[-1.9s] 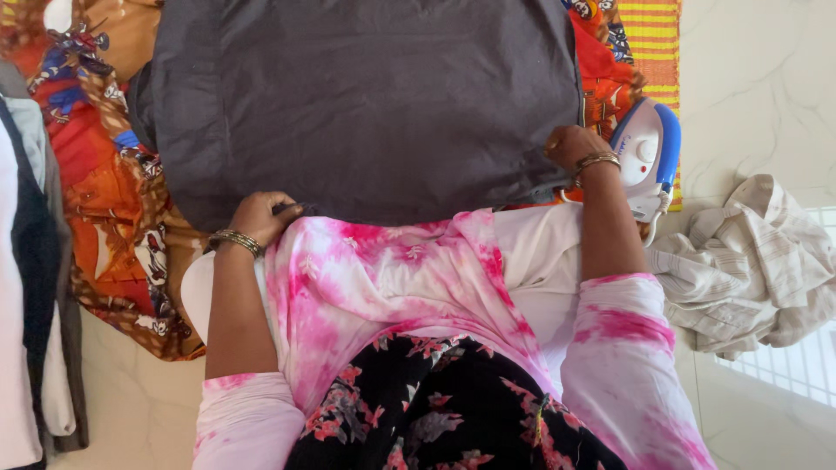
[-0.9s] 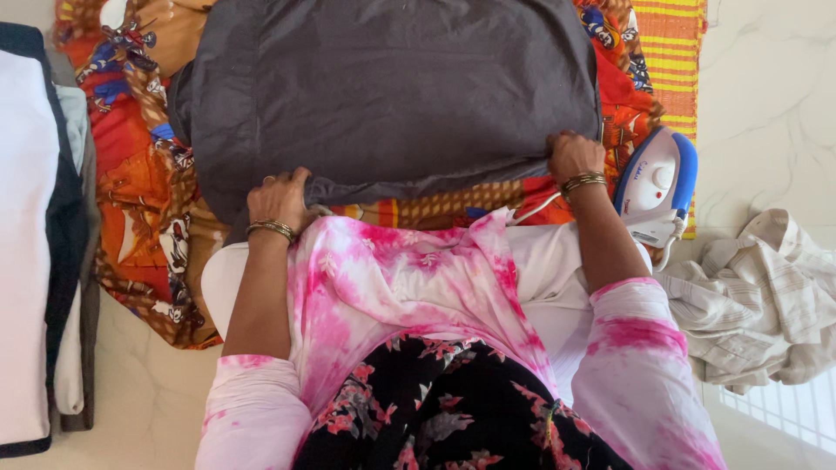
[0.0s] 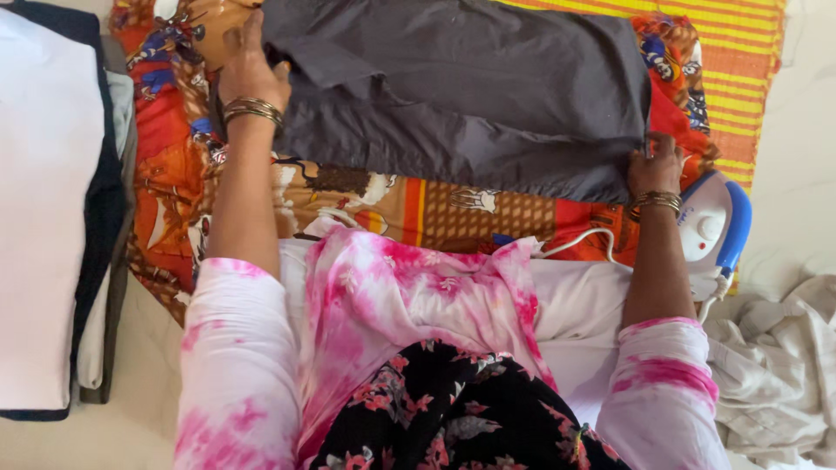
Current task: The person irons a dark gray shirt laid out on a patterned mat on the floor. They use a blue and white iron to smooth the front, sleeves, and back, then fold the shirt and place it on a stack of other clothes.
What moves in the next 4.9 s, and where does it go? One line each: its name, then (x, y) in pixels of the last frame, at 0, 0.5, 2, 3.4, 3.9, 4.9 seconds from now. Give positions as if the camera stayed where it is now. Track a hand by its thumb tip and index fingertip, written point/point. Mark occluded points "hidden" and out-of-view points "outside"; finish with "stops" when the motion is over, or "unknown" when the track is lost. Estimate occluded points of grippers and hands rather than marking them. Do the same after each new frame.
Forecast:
dark gray shirt: (451, 98) (440, 87) (426, 91) stops
blue and white iron: (712, 228) (712, 228) (674, 208) (566, 167) (417, 163) (601, 149)
left hand: (274, 72)/(256, 29) (254, 130)/(216, 118) (258, 166)/(250, 160) (251, 167)/(251, 161) (246, 166)/(247, 158) (247, 169)/(248, 166)
right hand: (633, 156)/(648, 139) (616, 171)/(652, 154) (708, 187)/(743, 186) (573, 162)/(588, 137) (428, 162)/(431, 138) (605, 147)/(622, 128)

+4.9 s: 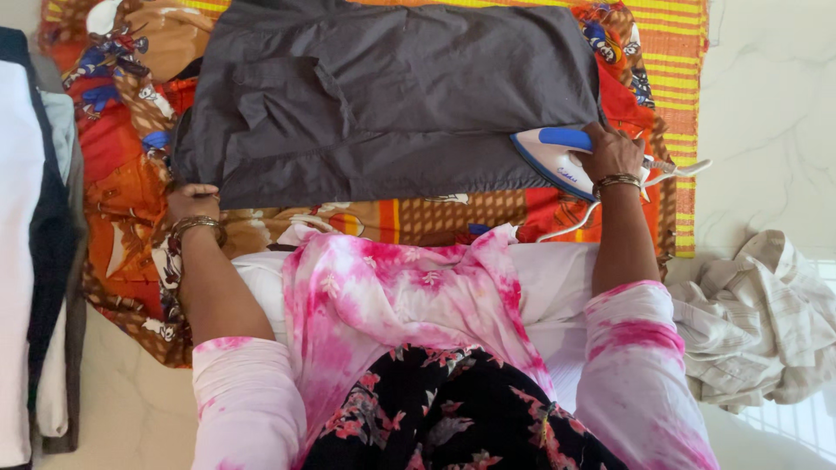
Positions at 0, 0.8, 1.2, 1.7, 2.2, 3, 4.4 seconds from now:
dark gray shirt: (392, 104) (360, 102) (348, 102) (374, 107) (369, 106) (376, 102) (361, 84)
blue and white iron: (571, 159) (387, 174) (292, 188) (271, 186) (434, 170) (575, 167) (532, 143)
left hand: (216, 196)/(217, 193) (224, 187)/(214, 191) (217, 191)/(211, 192) (214, 196)/(216, 188) (207, 204)/(209, 195) (205, 205)/(207, 193) (341, 165)/(340, 192)
right hand: (572, 155)/(586, 136) (376, 175)/(396, 146) (276, 190)/(292, 161) (260, 186)/(274, 157) (426, 166)/(445, 143) (571, 158)/(600, 147) (526, 142)/(552, 123)

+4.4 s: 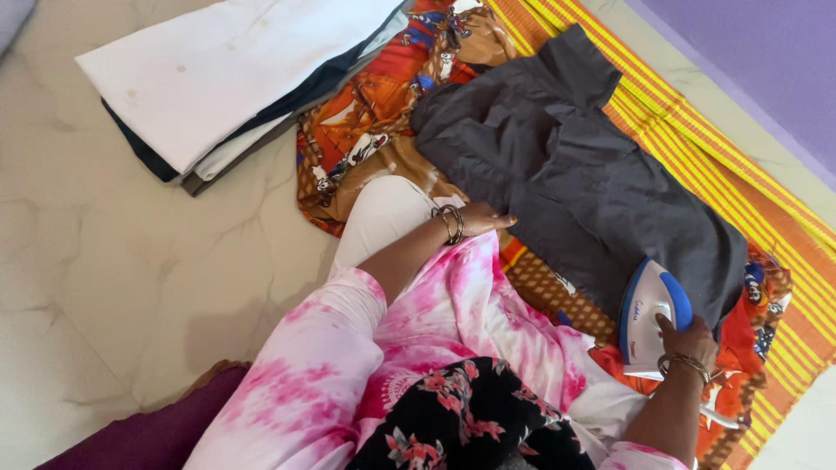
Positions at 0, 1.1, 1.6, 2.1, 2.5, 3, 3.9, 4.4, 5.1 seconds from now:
dark gray shirt: (575, 183) (575, 180) (544, 164) (554, 172) (549, 165) (533, 156) (523, 147) stops
blue and white iron: (654, 320) (617, 302) (628, 310) (633, 307) (633, 307) (633, 307) (633, 307) (633, 307) (629, 293)
left hand: (513, 218)/(487, 234) (497, 176)/(487, 191) (459, 132)/(462, 141) (445, 135)/(458, 149) (438, 133)/(448, 147) (446, 127)/(451, 139) (441, 137)/(455, 108) (444, 136)/(446, 106) (429, 143)/(433, 118)
right hand: (655, 315)/(685, 318) (625, 301)/(649, 288) (633, 279)/(663, 267) (518, 131)/(525, 126) (506, 122)/(527, 107) (475, 182)/(474, 174) (491, 190)/(502, 178) (482, 201)/(499, 184) (630, 288)/(665, 285)

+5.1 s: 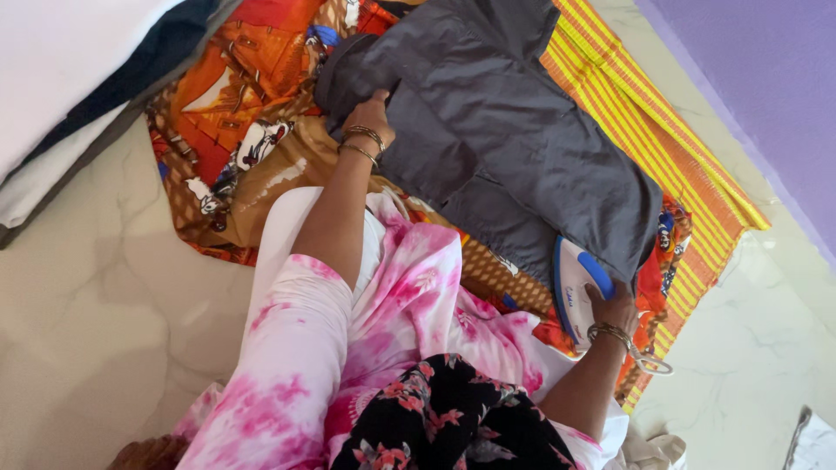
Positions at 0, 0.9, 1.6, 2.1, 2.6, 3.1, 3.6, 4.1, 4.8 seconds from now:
dark gray shirt: (490, 144) (496, 150) (489, 142) (497, 144) (491, 144) (492, 146) (503, 134) (507, 140) (519, 151)
blue and white iron: (584, 290) (431, 153) (421, 168) (440, 156) (464, 117) (534, 123) (579, 150) (670, 230) (693, 310)
left hand: (380, 132)/(382, 94) (382, 110)/(377, 83) (385, 65)/(384, 64) (400, 81)/(397, 84) (437, 148)/(433, 136) (440, 153)/(431, 135) (455, 141)/(449, 103) (455, 140)/(453, 98) (459, 137)/(459, 97)
right hand: (586, 286)/(614, 281) (431, 146)/(466, 141) (416, 159)/(445, 144) (440, 146)/(467, 135) (466, 108)/(497, 96) (540, 110)/(570, 99) (583, 139)/(612, 131) (674, 220)/(711, 225) (696, 317)/(725, 329)

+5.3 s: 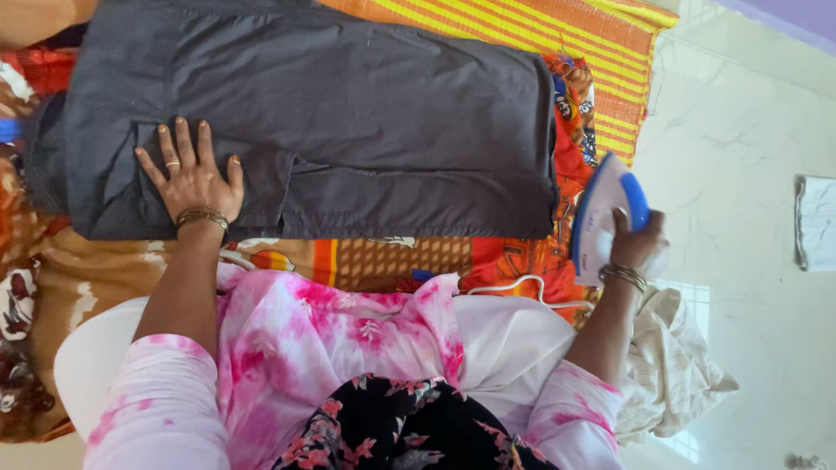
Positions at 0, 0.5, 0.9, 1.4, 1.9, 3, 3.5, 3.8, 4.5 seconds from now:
dark gray shirt: (307, 128) (306, 129) (301, 131) (295, 127) (295, 124) (306, 129) (310, 136) (296, 151) (291, 147)
blue and white iron: (610, 218) (561, 187) (571, 196) (593, 238) (601, 245) stops
left hand: (234, 160)/(201, 123) (229, 164)/(196, 126) (226, 164)/(193, 125) (218, 161)/(185, 121) (210, 159)/(175, 119) stops
right hand: (613, 213)/(643, 218) (562, 176)/(591, 179) (580, 189)/(602, 196) (613, 203)/(637, 204) (546, 146)/(559, 148) (423, 42)/(431, 32) (346, 41)/(342, 25) (347, 109)/(342, 94) (510, 151)/(514, 151)

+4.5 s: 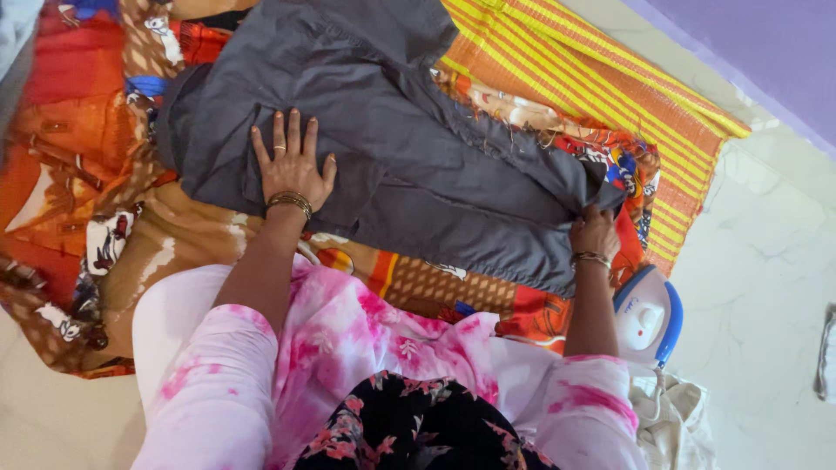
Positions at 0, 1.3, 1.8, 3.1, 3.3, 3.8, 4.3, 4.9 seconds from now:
dark gray shirt: (392, 163) (452, 179) (443, 196) (417, 194) (404, 184) (395, 174) stops
left hand: (330, 159)/(311, 120) (391, 59)/(386, 59) (362, 190)/(362, 190) (354, 215)/(341, 203) (324, 163)/(311, 162) (282, 123)/(248, 104) (248, 59)/(241, 66) (258, 79)/(262, 71)
right hand: (582, 213)/(585, 213) (606, 218)/(611, 212) (597, 237)/(602, 232) (612, 207)/(626, 197) (560, 198)/(583, 181) (472, 202)/(490, 185) (471, 194)/(491, 177) (473, 195)/(491, 180)

